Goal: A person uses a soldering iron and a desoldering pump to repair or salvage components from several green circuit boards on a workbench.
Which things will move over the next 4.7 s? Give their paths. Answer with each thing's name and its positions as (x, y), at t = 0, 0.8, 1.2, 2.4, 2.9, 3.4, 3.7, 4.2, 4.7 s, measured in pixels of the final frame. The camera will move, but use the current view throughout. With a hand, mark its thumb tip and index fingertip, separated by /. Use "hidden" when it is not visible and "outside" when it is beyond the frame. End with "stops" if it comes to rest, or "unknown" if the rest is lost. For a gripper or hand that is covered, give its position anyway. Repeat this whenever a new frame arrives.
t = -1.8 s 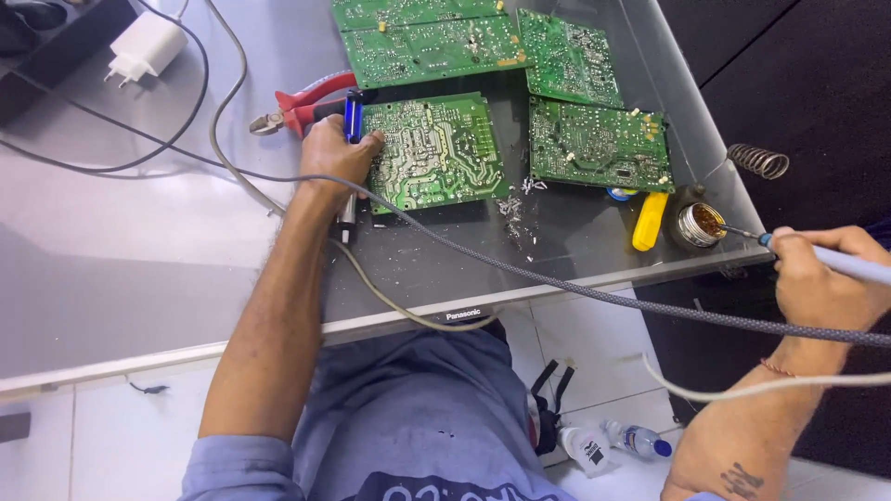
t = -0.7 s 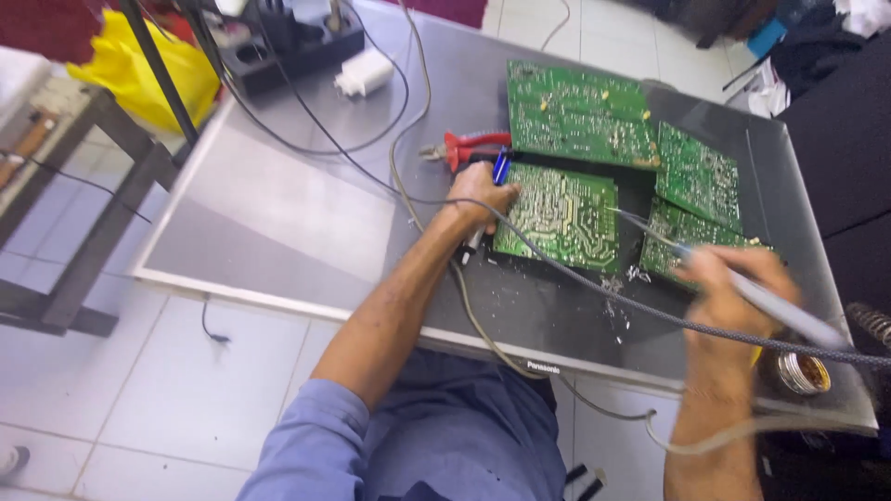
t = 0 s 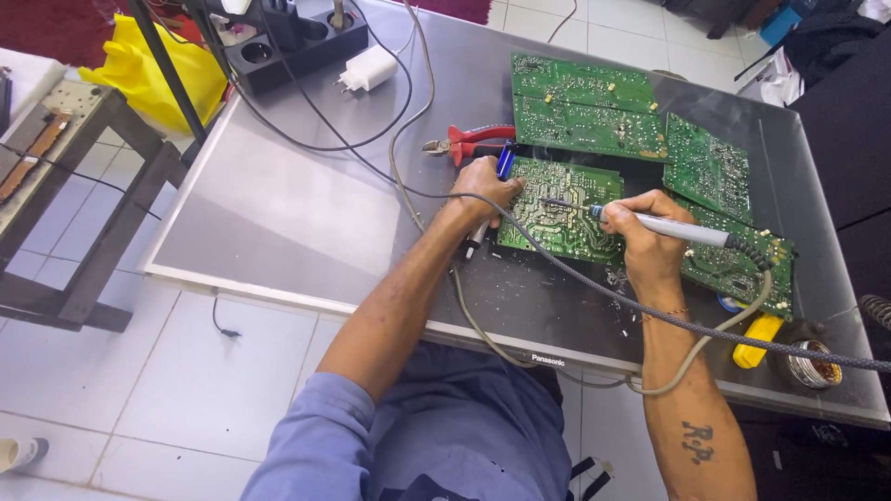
blue and silver desoldering pump: (489, 202) (488, 201) (490, 201) (511, 99) (510, 87) (505, 118) (503, 127) (507, 131) (508, 133)
left hand: (529, 190)/(510, 189) (528, 187)/(511, 185) (528, 188)/(511, 186) (526, 35)/(529, 101) (512, 71)/(532, 56) (519, 95)/(510, 93) (516, 111)/(507, 108) (521, 117)/(510, 114) (523, 119)/(512, 116)

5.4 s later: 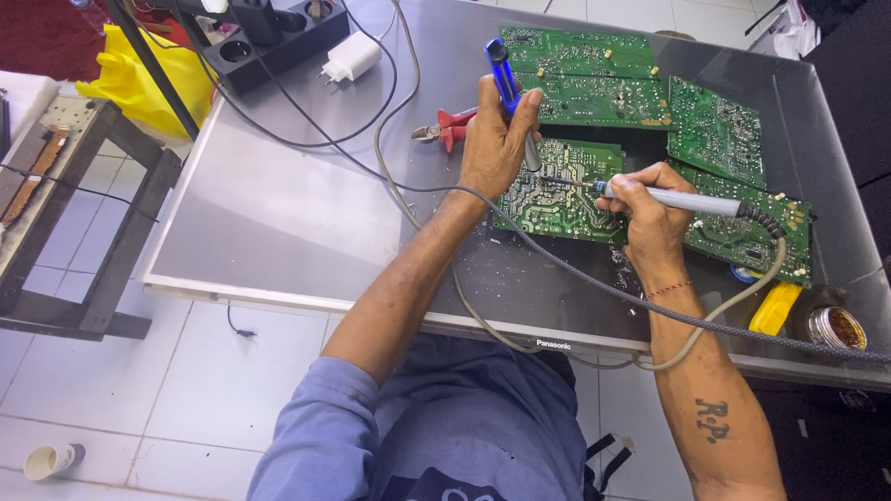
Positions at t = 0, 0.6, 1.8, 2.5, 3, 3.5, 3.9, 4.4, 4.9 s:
grey soldering iron: (651, 195) (652, 194) (651, 194) (652, 195) (652, 195) (642, 205) (635, 211) (637, 214) (644, 208)
blue and silver desoldering pump: (515, 107) (463, 103) (492, 113) (492, 114) (484, 108) (486, 109) (495, 114) (498, 116) (466, 90)
left hand: (534, 95)/(519, 101) (464, 79)/(465, 77) (511, 98)/(500, 91) (513, 99)/(500, 92) (491, 87)/(483, 80) (498, 91)/(487, 85) (514, 101)/(502, 96) (518, 100)/(507, 96) (459, 57)/(466, 61)

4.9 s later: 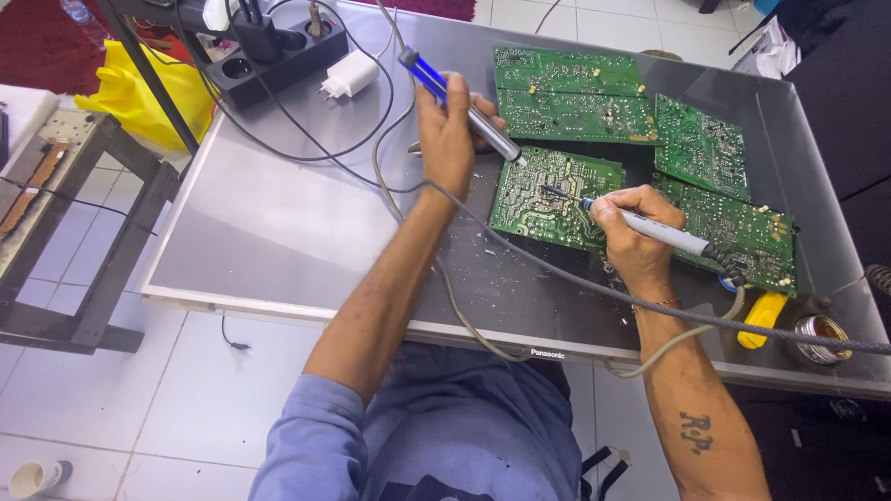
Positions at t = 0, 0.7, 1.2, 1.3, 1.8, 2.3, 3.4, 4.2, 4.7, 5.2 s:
blue and silver desoldering pump: (462, 107) (471, 97) (494, 136) (492, 140) (496, 150) (499, 154) (491, 149) (455, 112) (467, 110) (501, 122)
left hand: (455, 76)/(462, 80) (456, 62)/(462, 29) (515, 118)/(488, 114) (515, 120)/(485, 116) (515, 130)/(489, 119) (518, 135)/(493, 122) (511, 133)/(475, 107) (458, 83)/(448, 75) (462, 76)/(464, 35) (511, 97)/(493, 96)

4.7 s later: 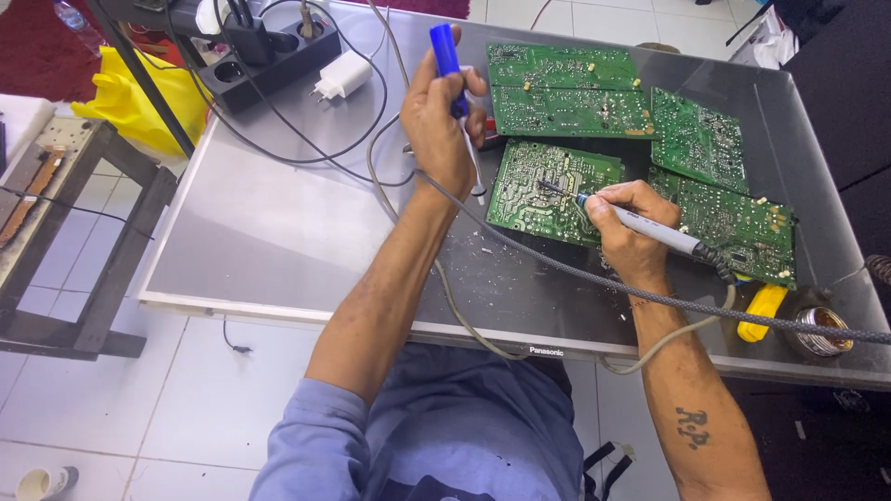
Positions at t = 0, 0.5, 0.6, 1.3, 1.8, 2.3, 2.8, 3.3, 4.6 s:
blue and silver desoldering pump: (459, 109) (494, 120) (489, 126) (491, 137) (494, 138) (442, 119) (466, 173) (474, 203) (475, 205)
left hand: (452, 75)/(454, 34) (502, 95)/(485, 94) (497, 102)/(477, 98) (508, 122)/(477, 114) (509, 124)/(480, 115) (436, 96)/(409, 94) (494, 136)/(469, 127) (514, 189)/(489, 177) (510, 198)/(498, 190)

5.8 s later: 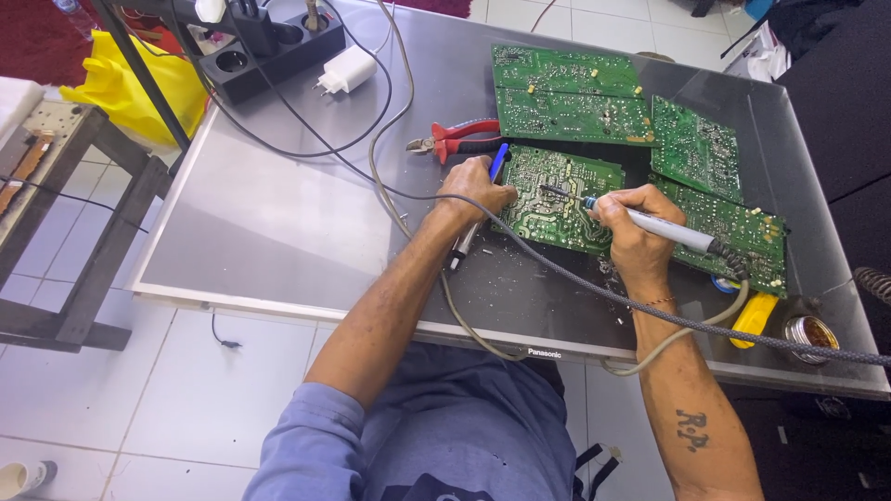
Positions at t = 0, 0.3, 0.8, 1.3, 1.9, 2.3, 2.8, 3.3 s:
left hand: (513, 200)/(500, 192) (513, 199)/(500, 191) (513, 199)/(501, 191) (512, 198)/(500, 192) (511, 207)/(498, 201) (519, 212)/(502, 214) (511, 192)/(496, 165) (518, 198)/(489, 174)
right hand: (599, 196)/(604, 203) (607, 194)/(611, 200) (605, 195)/(610, 199) (605, 196)/(611, 201) (600, 201)/(610, 206) (599, 203)/(610, 209) (599, 205)/(606, 212) (612, 208)/(618, 215)

